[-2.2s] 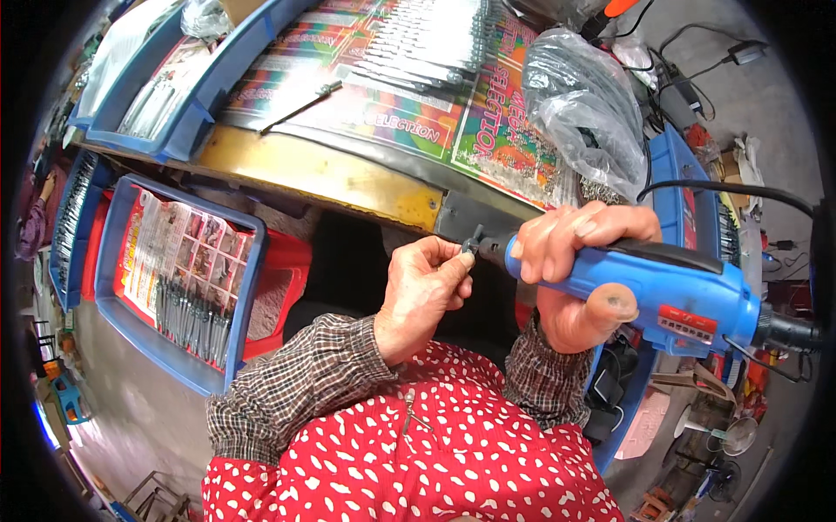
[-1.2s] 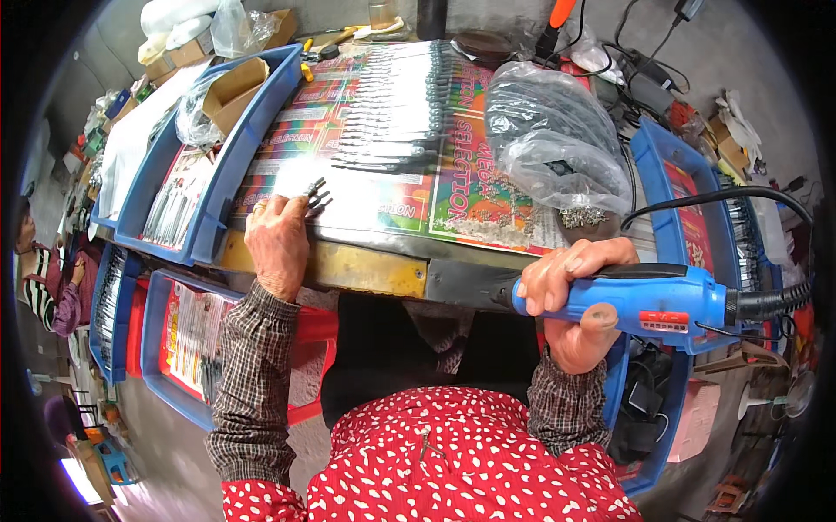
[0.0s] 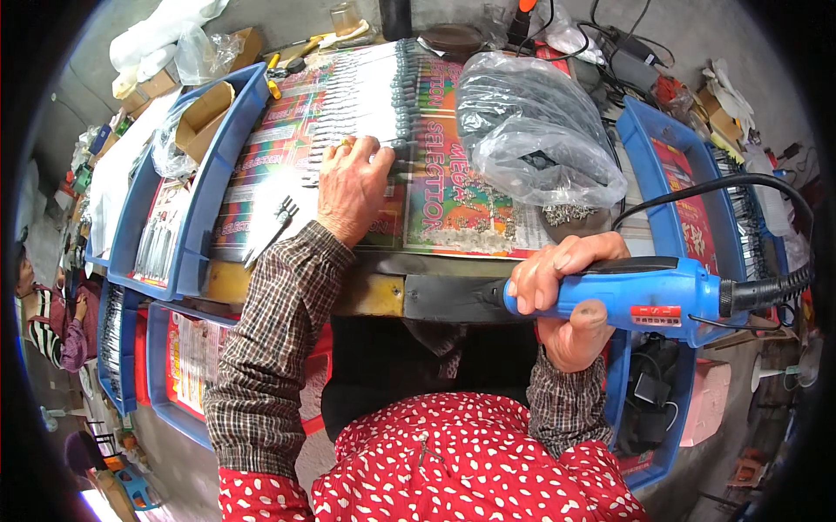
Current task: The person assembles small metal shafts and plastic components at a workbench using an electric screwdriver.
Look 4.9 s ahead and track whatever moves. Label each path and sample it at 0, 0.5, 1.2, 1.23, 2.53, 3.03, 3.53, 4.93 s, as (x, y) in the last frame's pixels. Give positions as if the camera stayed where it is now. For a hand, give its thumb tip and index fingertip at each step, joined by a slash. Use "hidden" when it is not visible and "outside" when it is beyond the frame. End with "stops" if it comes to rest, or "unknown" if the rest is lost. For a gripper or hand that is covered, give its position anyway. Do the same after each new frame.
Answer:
blue electric screwdriver: (617, 292) (620, 272) (604, 244) (604, 245) (623, 248) (631, 251) (635, 252) (639, 254)
metal shaft with dark plastic head: (388, 176) (364, 154) (399, 227) (403, 229) (461, 253) (464, 254) (467, 255) (460, 248)
left hand: (380, 167)/(385, 156) (368, 162)/(372, 142) (413, 226)/(411, 207) (415, 230)/(415, 213) (459, 259)/(469, 231) (459, 262)/(467, 242) (459, 261)/(466, 247) (453, 253)/(458, 237)
right hand: (565, 319)/(572, 256) (591, 268)/(594, 224) (574, 230)/(577, 199) (575, 230)/(577, 200) (631, 247)/(600, 199) (642, 251)/(609, 202) (649, 251)/(617, 205) (642, 248)/(616, 205)

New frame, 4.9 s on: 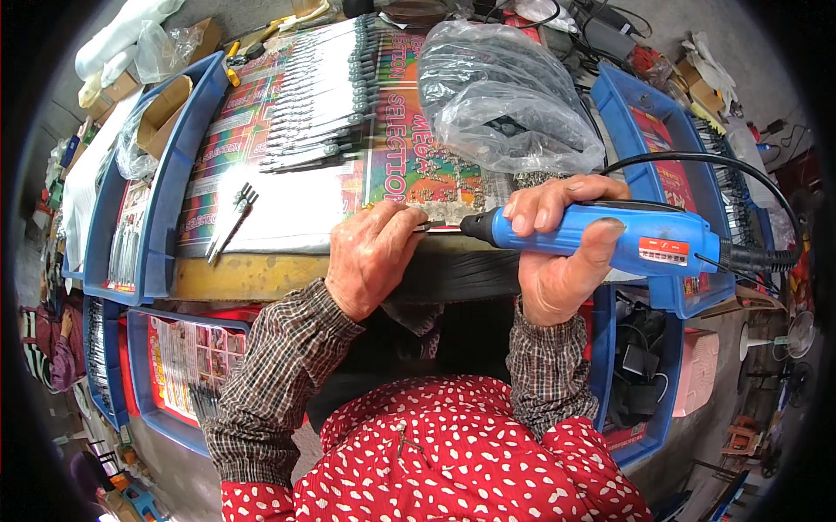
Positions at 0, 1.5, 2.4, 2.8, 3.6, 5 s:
blue electric screwdriver: (606, 236) (529, 173) (562, 220) (563, 221) (582, 228) (591, 253)
metal shaft with dark plastic head: (421, 227) (404, 245) (401, 248) (404, 244) stops
left hand: (413, 233)/(418, 216) (391, 255)/(397, 240) (392, 257)/(392, 250) (386, 257)/(395, 226) (393, 254)/(400, 234) (389, 245)/(393, 230)
right hand: (610, 233)/(582, 184) (481, 149)/(495, 131) (624, 239)/(552, 169) (634, 237)/(546, 168) (628, 237)/(564, 172) (634, 272)/(574, 191)

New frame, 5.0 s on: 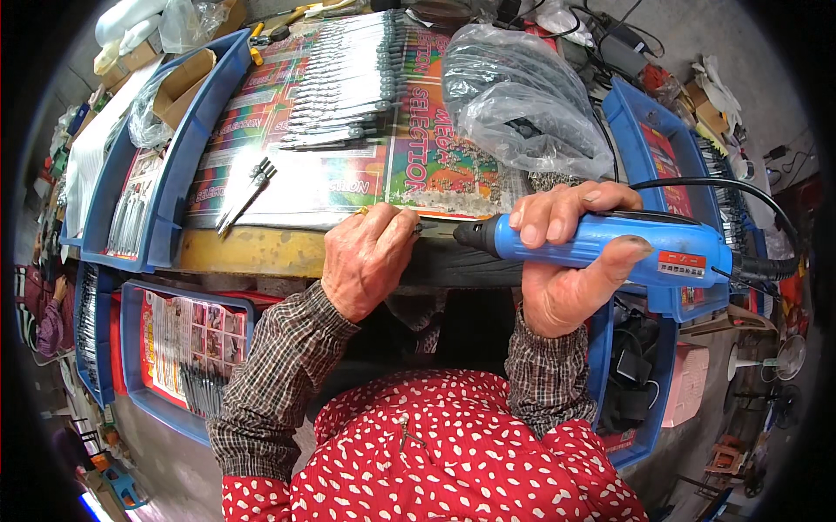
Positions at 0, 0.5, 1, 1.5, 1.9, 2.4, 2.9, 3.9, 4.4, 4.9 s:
blue electric screwdriver: (609, 244) (609, 244) (602, 240) (611, 266) (591, 290) (565, 310) (560, 318) (554, 311) (551, 310) (536, 297)
metal shaft with dark plastic head: (418, 230) (416, 233) (420, 239) (385, 263) (400, 289) (413, 295) (423, 286) stops
left hand: (403, 234)/(410, 219) (404, 237)/(412, 220) (405, 243)/(417, 226) (393, 272)/(393, 252) (400, 295)/(406, 281) (415, 297)/(419, 294) (426, 292)/(429, 295) stops
right hand: (648, 260)/(594, 191) (647, 258)/(593, 189) (646, 257)/(593, 187) (676, 300)/(615, 208) (606, 330)/(578, 230) (595, 380)/(535, 267) (597, 388)/(533, 271) (595, 396)/(533, 271) (594, 395)/(531, 273) (569, 388)/(503, 262)

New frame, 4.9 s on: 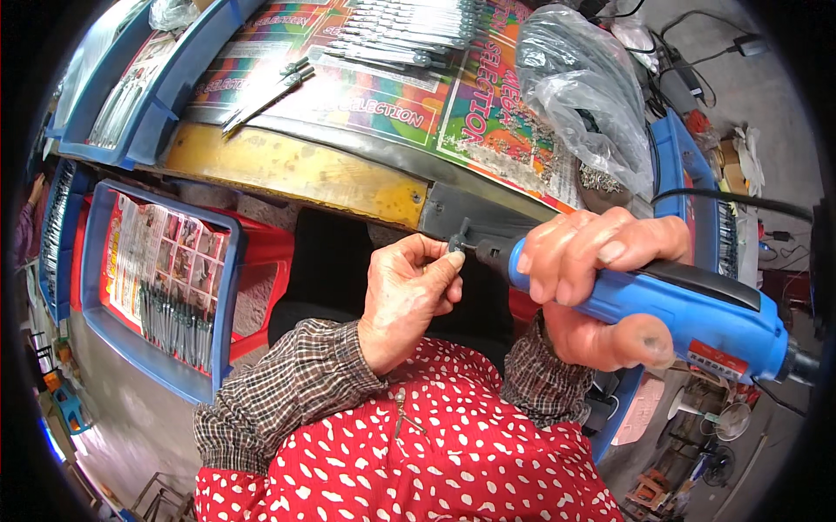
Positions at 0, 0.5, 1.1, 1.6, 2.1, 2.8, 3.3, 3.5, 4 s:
blue electric screwdriver: (649, 298) (645, 297) (634, 301) (637, 292) (662, 325) (671, 288) (673, 283) (674, 283) (677, 261)
metal shaft with dark plastic head: (456, 245) (455, 244) (455, 244) (455, 244) (431, 264) (289, 79) (269, 103) stops
metal shaft with dark plastic head: (375, 61) (375, 61) (375, 61) (375, 61) (375, 61) (375, 61) (375, 61) (407, 67) (409, 62)
left hand: (460, 254)/(459, 263) (460, 251)/(460, 260) (461, 251)/(458, 260) (461, 251)/(459, 262) (433, 257)/(434, 247) (282, 91)/(283, 79) (391, 70)/(393, 55) stops
right hand: (655, 396)/(622, 251) (619, 380)/(613, 232) (644, 400)/(605, 237) (632, 390)/(587, 226) (644, 395)/(633, 263) (622, 316)/(634, 226) (628, 299)/(638, 224) (631, 297)/(639, 224) (655, 264)/(655, 208)

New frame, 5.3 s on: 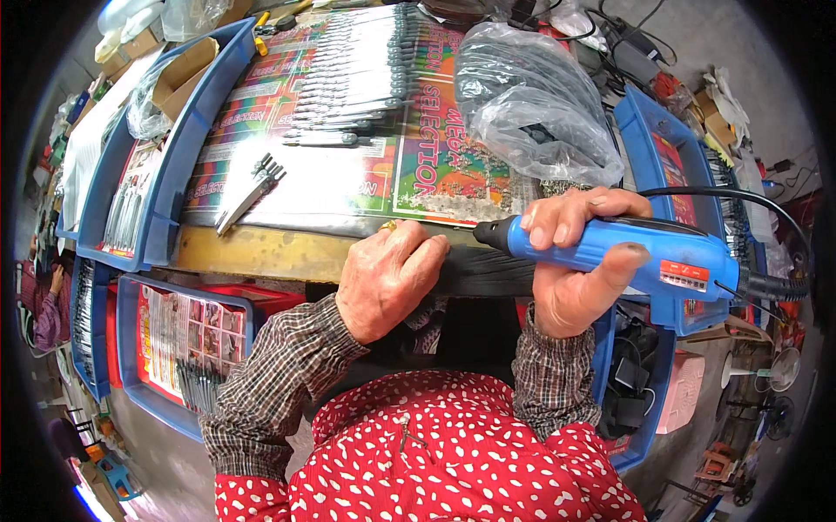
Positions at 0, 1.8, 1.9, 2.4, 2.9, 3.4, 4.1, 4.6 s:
blue electric screwdriver: (622, 251) (615, 283) (613, 284) (609, 290) (604, 295) (600, 298) (587, 302) (578, 300)
metal shaft with dark plastic head: (444, 247) hidden hidden (391, 307) (386, 323) (361, 301) (358, 310) (363, 304)
left hand: (428, 257)/(437, 247) (425, 283)/(442, 266) (423, 286)/(439, 271) (377, 314)/(380, 299) (366, 324)/(373, 316) (360, 305)/(354, 290) (360, 294)/(366, 290) (367, 294)/(371, 290)
right hand: (642, 264)/(601, 196) (673, 323)/(625, 228) (672, 322)/(624, 227) (656, 332)/(604, 227) (640, 331)/(598, 233) (630, 327)/(590, 232) (604, 323)/(573, 234) (589, 324)/(562, 233)

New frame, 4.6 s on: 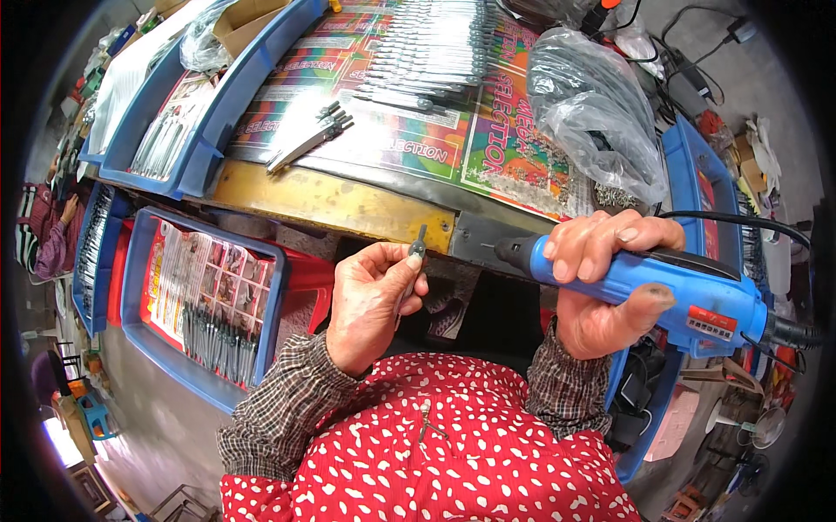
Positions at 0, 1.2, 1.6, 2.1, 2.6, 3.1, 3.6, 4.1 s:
blue electric screwdriver: (648, 283) (641, 280) (637, 280) (588, 262) (579, 265) (554, 246) (550, 232) (541, 256)
metal shaft with dark plastic head: (411, 269) (415, 269) (419, 260) (425, 253) stops
right hand: (661, 302)/(637, 224) (649, 305)/(626, 221) (645, 312)/(625, 225) (603, 334)/(546, 213) (603, 337)/(542, 216) (556, 330)/(508, 202) (536, 284)/(492, 175) (533, 349)/(485, 206)

